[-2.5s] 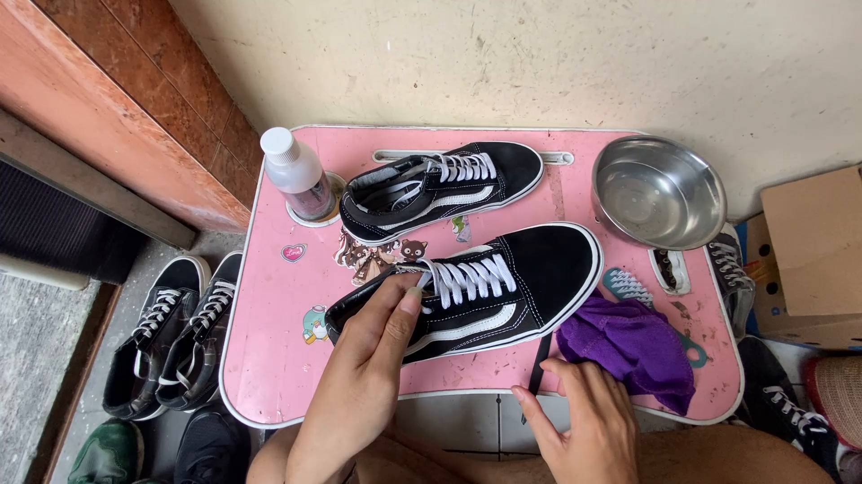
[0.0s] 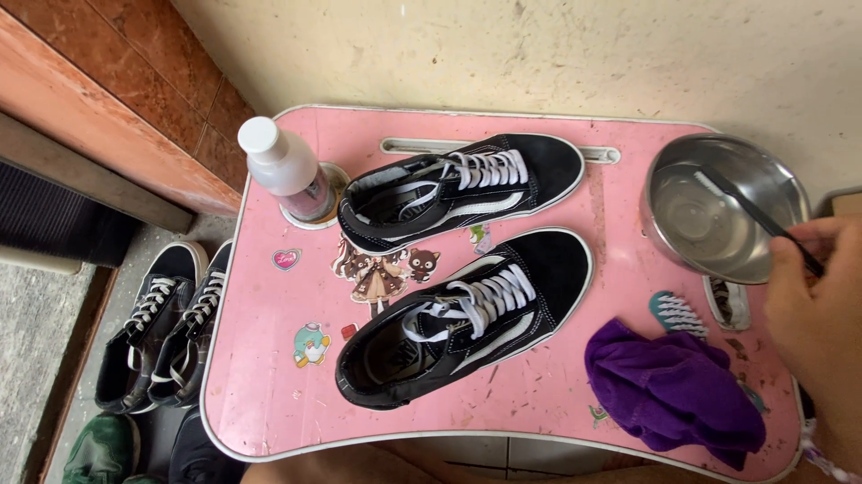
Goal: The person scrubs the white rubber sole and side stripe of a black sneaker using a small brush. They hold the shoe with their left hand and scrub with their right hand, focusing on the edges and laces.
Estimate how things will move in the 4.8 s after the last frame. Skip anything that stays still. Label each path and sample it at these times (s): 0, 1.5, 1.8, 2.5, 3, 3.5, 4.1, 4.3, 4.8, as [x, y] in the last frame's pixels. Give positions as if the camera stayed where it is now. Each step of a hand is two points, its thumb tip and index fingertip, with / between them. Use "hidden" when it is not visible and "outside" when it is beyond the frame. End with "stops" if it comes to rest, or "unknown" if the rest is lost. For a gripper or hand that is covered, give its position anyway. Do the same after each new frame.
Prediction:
black sneaker with white stripe: [469, 319] [479, 323] [482, 325] [482, 306] [490, 322] [494, 327] [489, 336] [489, 336] [465, 329]
black toothbrush: [758, 218] [746, 270] [744, 274] [744, 280] [718, 263] [715, 275] [724, 283] [736, 276] [743, 287]
left hand: [384, 453]/[368, 464] [466, 385]/[437, 343] [456, 368]/[427, 379] [482, 368]/[443, 382] [481, 363]/[457, 380] [489, 358]/[452, 385] [488, 351]/[446, 384] [488, 349]/[445, 384] [431, 322]/[452, 312]
right hand: [781, 240]/[799, 231] [767, 297]/[783, 292] [763, 300]/[780, 296] [774, 319]/[777, 305] [746, 302]/[749, 293] [738, 310]/[741, 312] [746, 314]/[744, 304] [765, 304]/[763, 302] [786, 331]/[797, 329]

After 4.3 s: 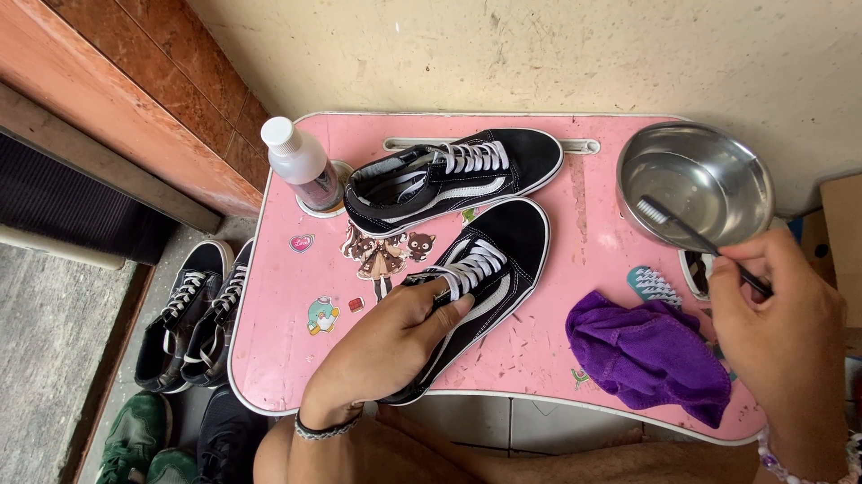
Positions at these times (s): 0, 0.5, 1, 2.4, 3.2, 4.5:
black sneaker with white stripe: [470, 289] [449, 281] [462, 281] stops
black toothbrush: [702, 243] [704, 250] [488, 365] [529, 331] [504, 370] [577, 278]
left hand: [470, 302]/[433, 331] [419, 274]/[439, 269] [422, 278]/[428, 287] [412, 289]/[439, 269] [411, 289]/[446, 271] [408, 287]/[443, 283]
right hand: [726, 266]/[725, 265] [741, 286]/[751, 283] [526, 382]/[510, 360] [560, 343]/[528, 338] [540, 386]/[521, 371] [586, 303]/[588, 279]

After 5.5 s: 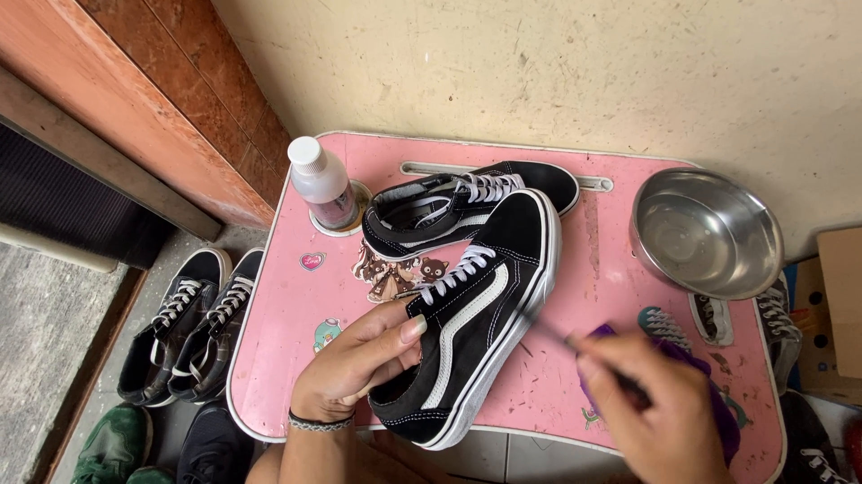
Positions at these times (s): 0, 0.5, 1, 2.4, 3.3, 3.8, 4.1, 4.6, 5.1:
black toothbrush: [576, 350] [539, 403] [522, 407] [529, 365] [526, 411] [556, 387] [552, 389] [552, 389] [557, 437]
left hand: [421, 322]/[454, 320] [425, 322]/[440, 302] [426, 313]/[444, 308] [425, 315]/[443, 303] [440, 332]/[457, 307] [435, 332]/[452, 291] [431, 332]/[393, 344] [433, 331]/[391, 343] [458, 342]/[447, 360]
right hand: [588, 366]/[577, 340] [562, 417]/[540, 399] [542, 417]/[534, 410] [547, 382]/[535, 361] [543, 427]/[531, 414] [573, 403]/[561, 397] [564, 406]/[556, 391] [567, 402]/[553, 389] [577, 456]/[562, 433]

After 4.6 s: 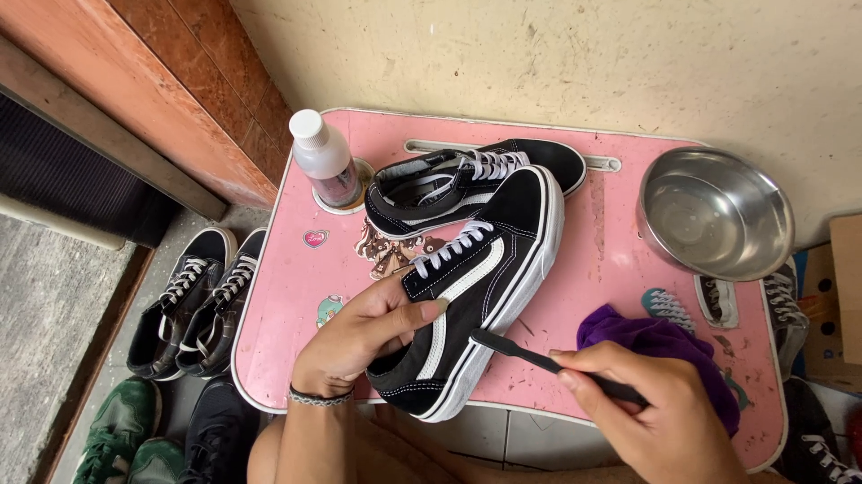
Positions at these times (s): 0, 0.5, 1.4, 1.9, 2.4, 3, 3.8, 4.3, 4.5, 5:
black sneaker with white stripe: [471, 290] [470, 308] [449, 324] [462, 321] [473, 316] [457, 317] [452, 310] [454, 309] [452, 308] [459, 298]
black toothbrush: [552, 366] [555, 413] [565, 458] [576, 466] outside [555, 472] outside [557, 450] [540, 464] [543, 470]
left hand: [434, 308]/[392, 320] [458, 317]/[447, 335] [489, 418]/[490, 378] [488, 421]/[494, 421] [497, 418]/[500, 418] [489, 409]/[489, 409] [476, 401]/[474, 407] [481, 381]/[483, 383] [481, 370]/[475, 395] [488, 378]/[478, 378]
right hand: [567, 378]/[553, 366] [575, 432]/[561, 410] [578, 483]/[556, 428] outside/[564, 446] outside/[527, 482] outside/[542, 447] outside/[510, 469] [569, 465]/[548, 417] [550, 479]/[520, 434] [550, 483]/[519, 447]

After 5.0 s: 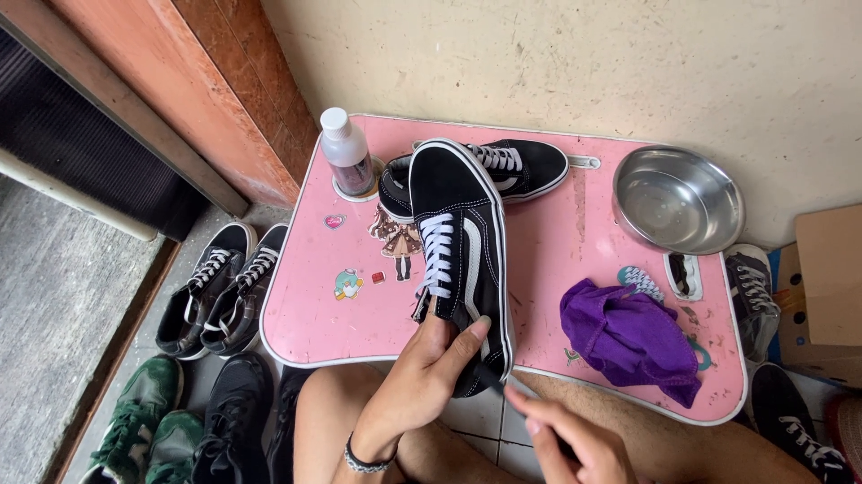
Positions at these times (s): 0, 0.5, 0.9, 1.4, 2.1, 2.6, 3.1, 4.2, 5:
black toothbrush: [529, 410] [558, 374] [536, 403] [554, 367] [553, 368] [551, 380] [558, 373] [559, 375] [531, 352]
left hand: [481, 327]/[474, 331] [489, 309]/[491, 311] [487, 307]/[479, 323] [483, 305]/[467, 332] [480, 298]/[487, 294] [490, 299]/[485, 310] [491, 300]/[487, 311] [490, 301]/[468, 323] [499, 348]/[472, 371]
right hand: [535, 421]/[508, 392] [569, 387]/[551, 356] [541, 407]/[519, 382] [565, 378]/[543, 350] [567, 377]/[542, 349] [566, 389]/[536, 362] [572, 379]/[540, 351] [571, 382]/[532, 357] [530, 384]/[532, 362]

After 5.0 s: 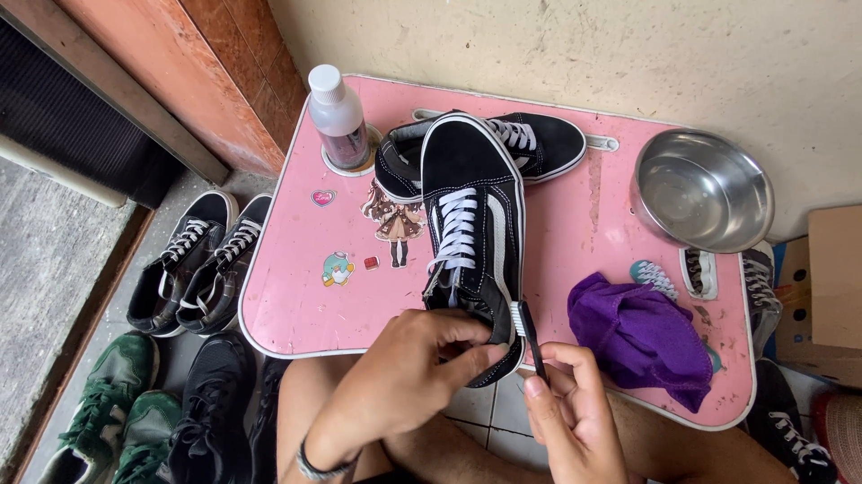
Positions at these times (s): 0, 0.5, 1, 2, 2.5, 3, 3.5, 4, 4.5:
black toothbrush: [535, 350] [538, 329] [543, 323] [592, 383] [584, 381] [568, 408] [572, 408] [568, 387] [588, 380]
left hand: [507, 351]/[475, 374] [500, 353]/[484, 351] [507, 356]/[490, 354] [523, 342]/[522, 325] [523, 338]/[522, 322] [528, 333]/[527, 320] [532, 328]/[531, 313] stops
right hand: [532, 384]/[535, 359] [516, 355]/[530, 348] [525, 360]/[535, 349] [611, 393]/[594, 371] [601, 397]/[583, 366] [582, 413]/[569, 397] [599, 410]/[572, 381] [582, 400]/[575, 383] [599, 390]/[589, 373]

